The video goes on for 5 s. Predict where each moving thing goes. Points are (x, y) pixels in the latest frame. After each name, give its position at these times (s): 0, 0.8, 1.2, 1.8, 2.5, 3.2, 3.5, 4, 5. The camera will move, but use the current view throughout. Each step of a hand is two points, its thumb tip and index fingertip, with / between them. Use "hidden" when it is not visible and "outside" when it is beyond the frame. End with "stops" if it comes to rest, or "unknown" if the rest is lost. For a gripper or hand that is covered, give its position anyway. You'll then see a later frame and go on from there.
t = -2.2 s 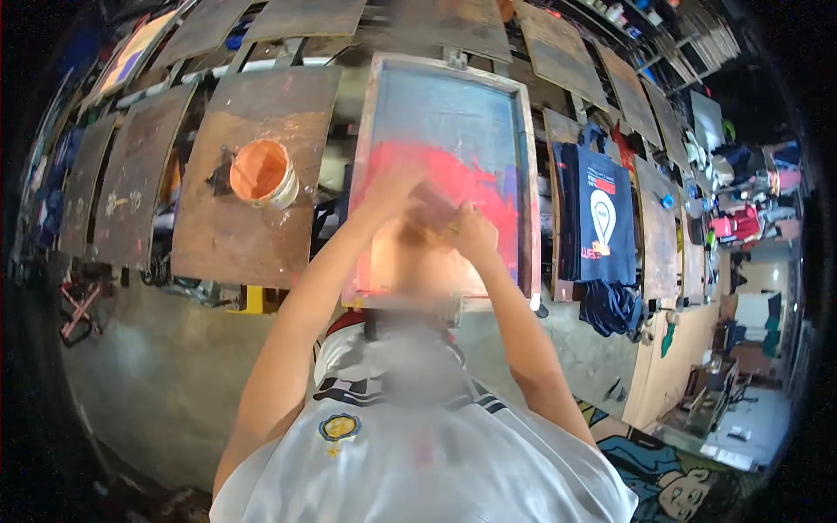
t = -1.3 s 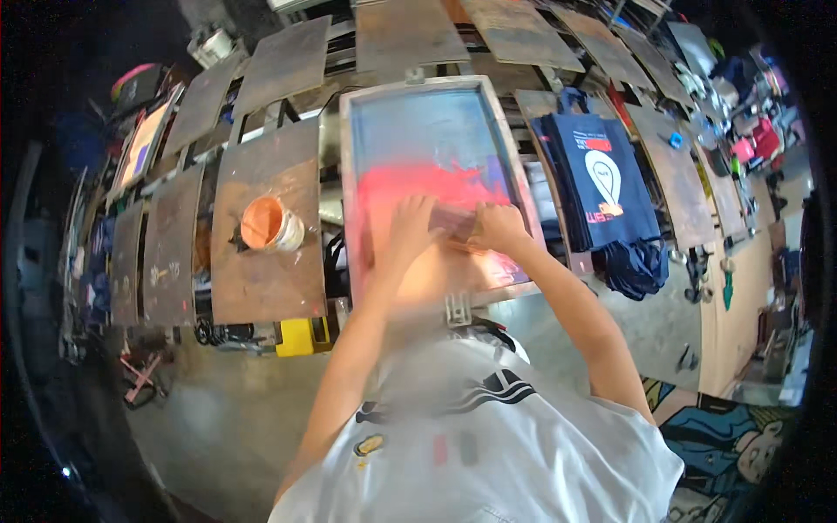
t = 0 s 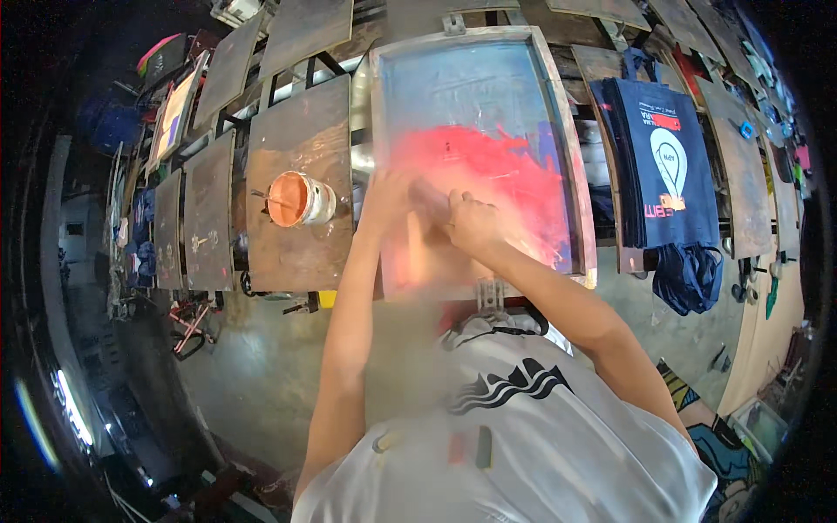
wooden-handled squeegee: (430, 204) (495, 217) (453, 203) (478, 216) (463, 200) (427, 196) (411, 205) (416, 217) (400, 239)
left hand: (421, 207)/(417, 173) (481, 219)/(493, 183) (441, 207)/(444, 172) (462, 210)/(482, 182) (449, 200)/(456, 169) (417, 199)/(403, 172) (403, 212)/(384, 192) (413, 226)/(383, 211) (411, 251)/(386, 261)
right hand: (450, 230)/(459, 206) (502, 246)/(524, 227) (467, 232)/(483, 209) (474, 243)/(499, 231) (473, 224)/(490, 211) (455, 210)/(455, 186) (443, 206)/(437, 186) (441, 208)/(431, 193) (391, 211)/(391, 205)

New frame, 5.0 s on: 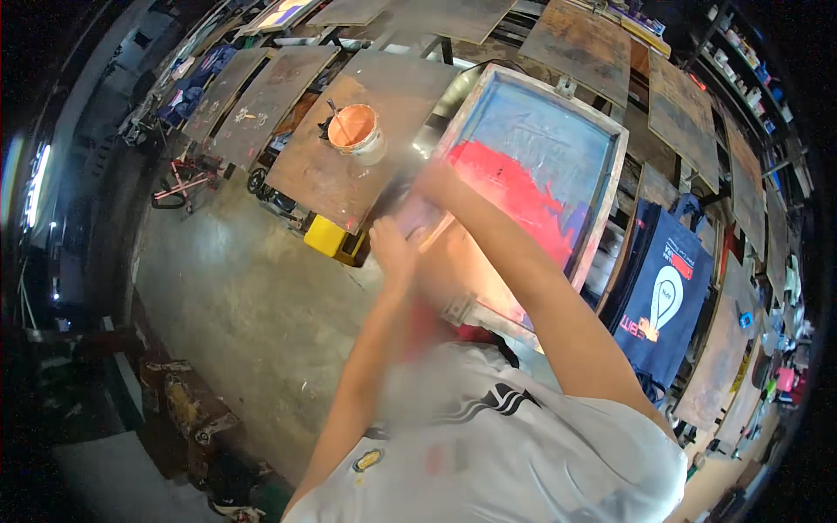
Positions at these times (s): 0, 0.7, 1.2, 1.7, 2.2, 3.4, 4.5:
wooden-handled squeegee: (417, 217) (439, 223) (495, 221) (461, 216) (451, 240) (441, 245) (439, 250)
left hand: (420, 231)/(396, 225) (436, 232)/(412, 213) (480, 221)/(501, 198) (447, 214)/(466, 188) (435, 249)/(450, 216) (425, 251)/(431, 223) (410, 249)/(423, 232)
right hand: (424, 191)/(427, 187) (464, 212)/(458, 203) (494, 252)/(518, 245) (451, 240)/(484, 236) (461, 263)/(476, 247) (458, 264)/(463, 246) (465, 264)/(469, 252)

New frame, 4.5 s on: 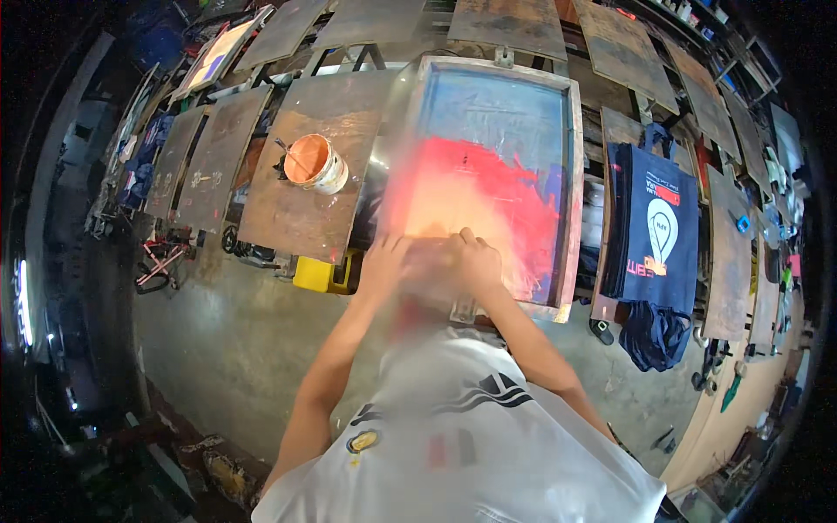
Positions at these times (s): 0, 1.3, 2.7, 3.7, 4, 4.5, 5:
wooden-handled squeegee: (429, 256) (421, 275) (416, 272) (425, 253) (427, 262) (422, 237) (425, 246)
left hand: (400, 264)/(408, 243) (390, 277)/(402, 262) (389, 268)/(398, 255) (394, 253)/(404, 240) (397, 266)/(404, 251) (399, 246)/(405, 230) (397, 250)/(407, 236)
right hand: (458, 262)/(458, 249) (451, 282)/(449, 272) (447, 285)/(444, 275) (448, 262)/(447, 250) (451, 273)/(454, 261) (455, 243)/(455, 235) (458, 247)/(456, 236)

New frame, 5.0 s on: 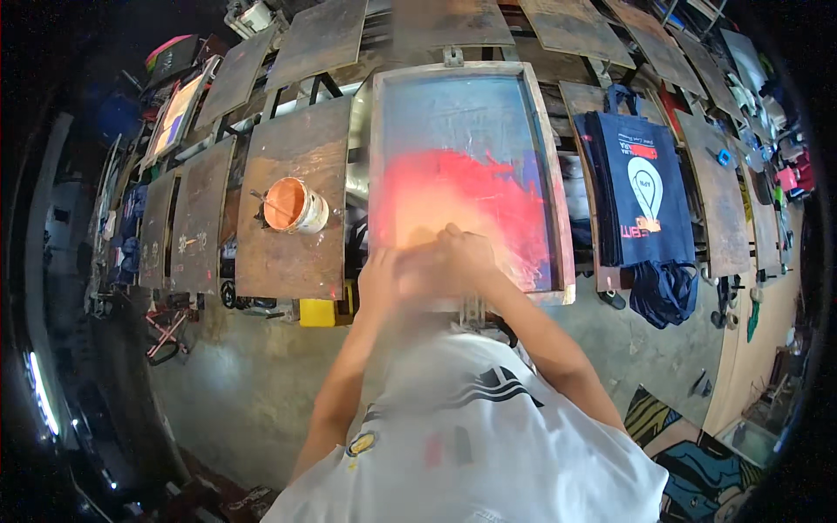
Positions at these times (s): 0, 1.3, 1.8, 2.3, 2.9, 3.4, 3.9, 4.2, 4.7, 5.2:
wooden-handled squeegee: (418, 261) (517, 252) (484, 224) (422, 212) (475, 225) (517, 246) (442, 227) (480, 229) (496, 244) (456, 233)
left hand: (393, 272)/(399, 256) (495, 234)/(517, 225) (466, 220)/(486, 200) (416, 228)/(403, 200) (457, 225)/(462, 196) (494, 238)/(514, 218) (429, 222)/(446, 198) (459, 230)/(471, 205) (482, 232)/(502, 218) (438, 226)/(456, 209)
right hand: (451, 255)/(447, 245) (518, 275)/(536, 263) (492, 247)/(510, 238) (448, 215)/(453, 195) (487, 244)/(501, 226) (513, 271)/(536, 268) (446, 248)/(467, 241) (490, 250)/(506, 237) (489, 270)/(513, 259) (450, 257)/(472, 245)

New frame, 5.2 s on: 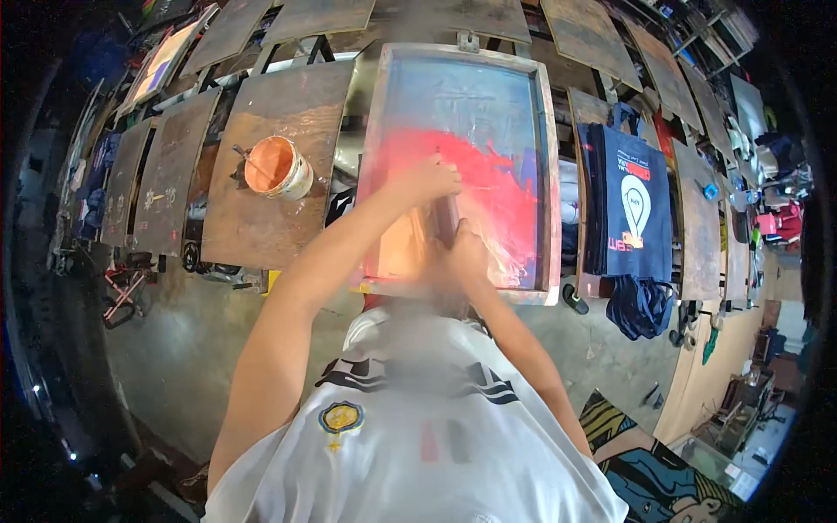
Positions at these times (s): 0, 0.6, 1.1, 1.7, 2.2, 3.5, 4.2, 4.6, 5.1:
wooden-handled squeegee: (445, 218) (450, 226) (452, 231) (449, 241) (449, 240) (410, 238) (398, 255) (396, 252) (409, 259)
left hand: (426, 208)/(447, 194) (459, 200)/(463, 201) (445, 211)/(463, 208) (451, 222)/(461, 224) (459, 220)/(465, 225) (392, 256)/(386, 226) (385, 263)/(374, 244) (385, 258)/(376, 238) (388, 272)/(378, 252)
right hand: (436, 242)/(460, 233) (437, 240)/(463, 239) (441, 253)/(463, 248) (435, 257)/(458, 260) (427, 251)/(451, 260) (443, 248)/(436, 236) (412, 269)/(427, 241) (426, 252)/(426, 237) (440, 262)/(441, 251)

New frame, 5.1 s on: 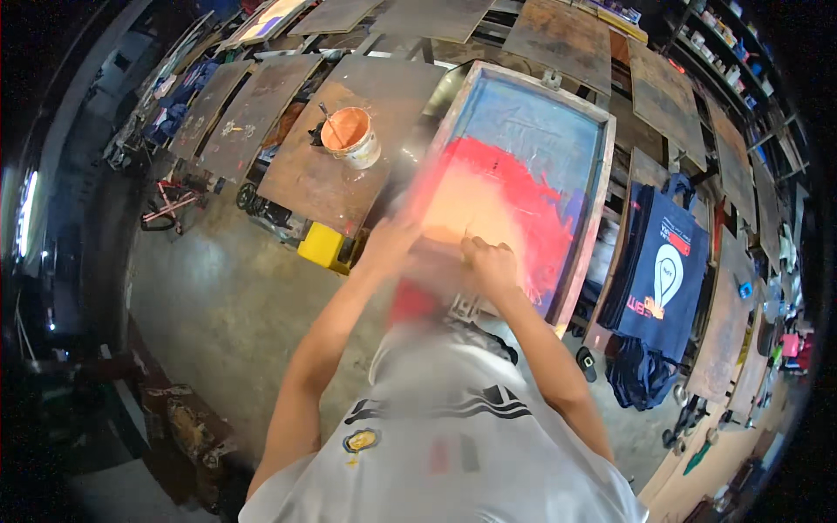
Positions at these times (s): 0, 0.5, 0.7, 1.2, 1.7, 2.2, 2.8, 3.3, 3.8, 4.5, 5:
wooden-handled squeegee: (439, 252) (431, 267) (432, 261) (435, 269) (440, 263) (444, 255) (451, 252) (458, 240) (522, 249) (455, 186) (429, 209)
left hand: (417, 258)/(415, 237) (403, 262)/(407, 250) (402, 253)/(411, 239) (403, 263)/(414, 250) (412, 259)/(423, 249) (418, 255)/(425, 242) (423, 251)/(430, 240) (432, 232)/(439, 220) (514, 235)/(533, 226) (448, 194)/(444, 167) (420, 218)/(410, 194)
right hand: (466, 264)/(470, 255) (454, 277)/(450, 261) (454, 274)/(451, 257) (461, 281)/(460, 265) (464, 279)/(469, 261) (469, 272)/(473, 255) (472, 273)/(474, 246) (480, 248)/(485, 237) (509, 277)/(534, 258) (484, 189)/(488, 180) (458, 210)/(456, 202)

